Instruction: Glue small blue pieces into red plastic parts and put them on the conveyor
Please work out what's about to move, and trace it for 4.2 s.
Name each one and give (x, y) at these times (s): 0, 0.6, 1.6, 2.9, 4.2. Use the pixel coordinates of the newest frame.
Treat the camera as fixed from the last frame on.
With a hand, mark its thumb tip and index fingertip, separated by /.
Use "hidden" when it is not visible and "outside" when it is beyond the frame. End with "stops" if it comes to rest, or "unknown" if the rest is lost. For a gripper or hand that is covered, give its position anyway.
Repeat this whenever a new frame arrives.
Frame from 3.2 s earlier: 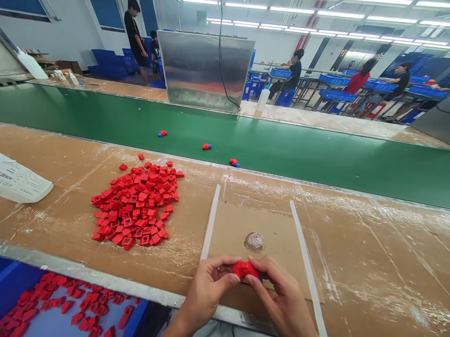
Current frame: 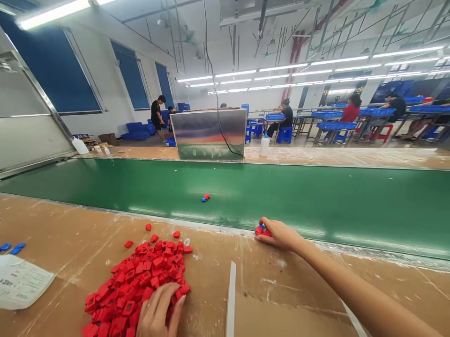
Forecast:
red and blue plastic part: (266, 232) outside hidden hidden hidden
red and blue plastic part: (259, 229) (274, 251) stops
left hand: (181, 303)/(181, 290) outside outside outside outside
right hand: (257, 237)/(259, 228) (342, 308)/(339, 303) outside outside outside

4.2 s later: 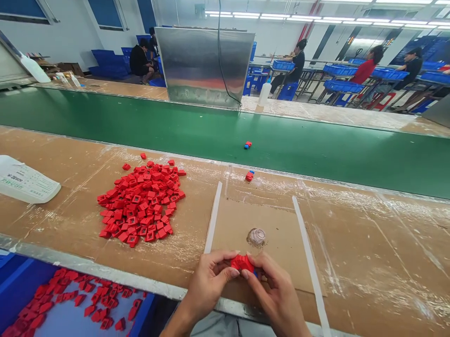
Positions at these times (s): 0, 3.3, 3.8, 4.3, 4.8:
red and blue plastic part: (248, 145) (306, 193) (318, 243) (285, 233) (271, 235)
right hand: (246, 270)/(243, 270) (303, 199)/(296, 199) (311, 244)/(298, 234) (283, 234)/(275, 228) (274, 238)/(267, 230)

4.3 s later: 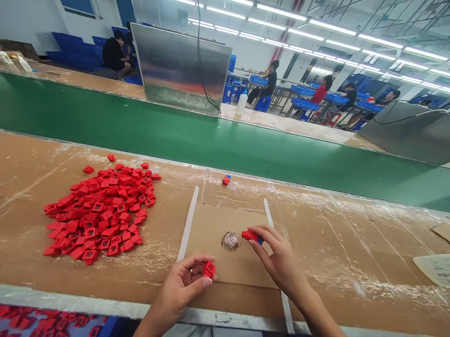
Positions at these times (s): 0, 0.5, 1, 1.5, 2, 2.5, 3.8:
red and blue plastic part: (251, 237) (244, 239) (244, 238) (231, 260) (221, 269) (221, 276) (222, 283)
red plastic cap: (209, 271) (209, 271) (208, 272) (211, 271) (210, 272) (211, 279) (219, 276)
left hand: (211, 276)/(214, 260) (212, 281)/(215, 264) (211, 282)/(214, 262) (215, 283)/(214, 266) (214, 282)/(215, 265) (216, 288)/(220, 278) (230, 296)/(220, 294)
right hand: (253, 238)/(247, 232) (246, 242)/(240, 235) (244, 241)/(239, 233) (234, 267)/(231, 254) (223, 276)/(220, 263) (220, 284)/(216, 282) (232, 292)/(224, 286)

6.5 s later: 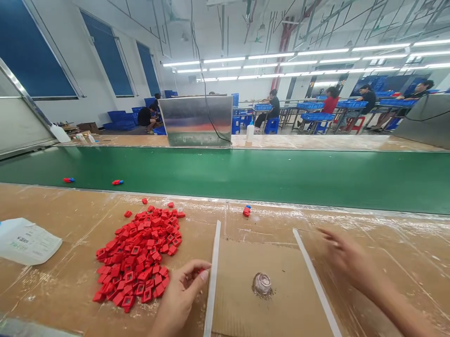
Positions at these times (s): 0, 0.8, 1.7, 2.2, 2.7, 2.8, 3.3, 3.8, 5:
red and blue plastic part: (247, 211) (299, 254) (284, 281) (278, 283) (278, 280) (279, 282) (270, 325) (270, 330) outside
red plastic cap: hidden (228, 306) (233, 311) (233, 311) (255, 324) (256, 326) (256, 327) (258, 328) (261, 335)
left hand: (208, 270)/(211, 269) (223, 302)/(225, 296) (234, 316)/(233, 297) (235, 319)/(232, 303) (258, 334)/(254, 315) outside/(254, 315) outside/(259, 318) outside/(261, 319) outside
right hand: (299, 230)/(294, 222) (295, 255)/(295, 252) (287, 283)/(280, 277) (280, 286)/(274, 280) (282, 283)/(277, 277) (284, 288)/(278, 280) (271, 330)/(266, 319) (272, 336)/(265, 325) outside

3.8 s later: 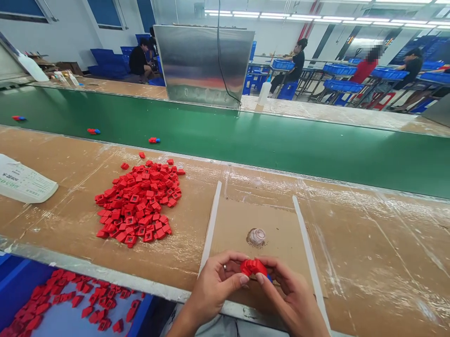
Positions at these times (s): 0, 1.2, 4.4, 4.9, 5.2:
red and blue plastic part: (259, 270) (254, 279) hidden hidden hidden
red and blue plastic part: (154, 140) (154, 140) (198, 136) (283, 166) (306, 187)
left hand: (250, 277)/(250, 261) (264, 289)/(254, 287) unknown
right hand: (259, 274)/(253, 265) (268, 289)/(260, 280) (199, 154)/(200, 151) (274, 186)/(277, 188) (289, 198)/(287, 195)

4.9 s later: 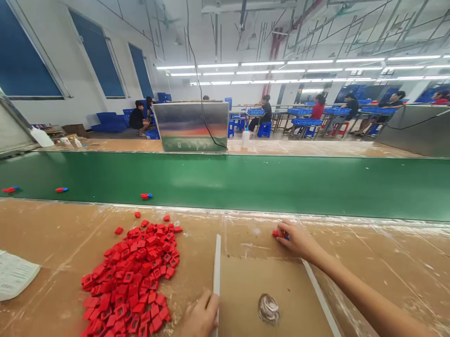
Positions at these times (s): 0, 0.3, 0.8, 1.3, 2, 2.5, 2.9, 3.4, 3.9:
red and blue plastic part: (280, 235) (305, 257) (295, 329) outside outside outside outside outside outside
red plastic cap: hidden (231, 316) outside outside outside outside outside outside outside
left hand: (207, 325)/(223, 315) (237, 324)/(236, 299) outside/(247, 334) outside outside outside outside outside outside
right hand: (278, 235)/(282, 238) (297, 249)/(295, 245) (312, 314)/(297, 299) (296, 319)/(286, 307) (293, 316)/(286, 305) (296, 326)/(286, 312) outside outside outside

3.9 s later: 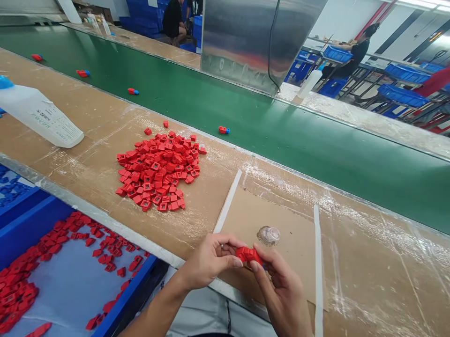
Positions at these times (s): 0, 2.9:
left hand: (248, 265)/(249, 251) (242, 197)/(242, 196)
right hand: (253, 263)/(250, 250) (308, 173)/(311, 170)

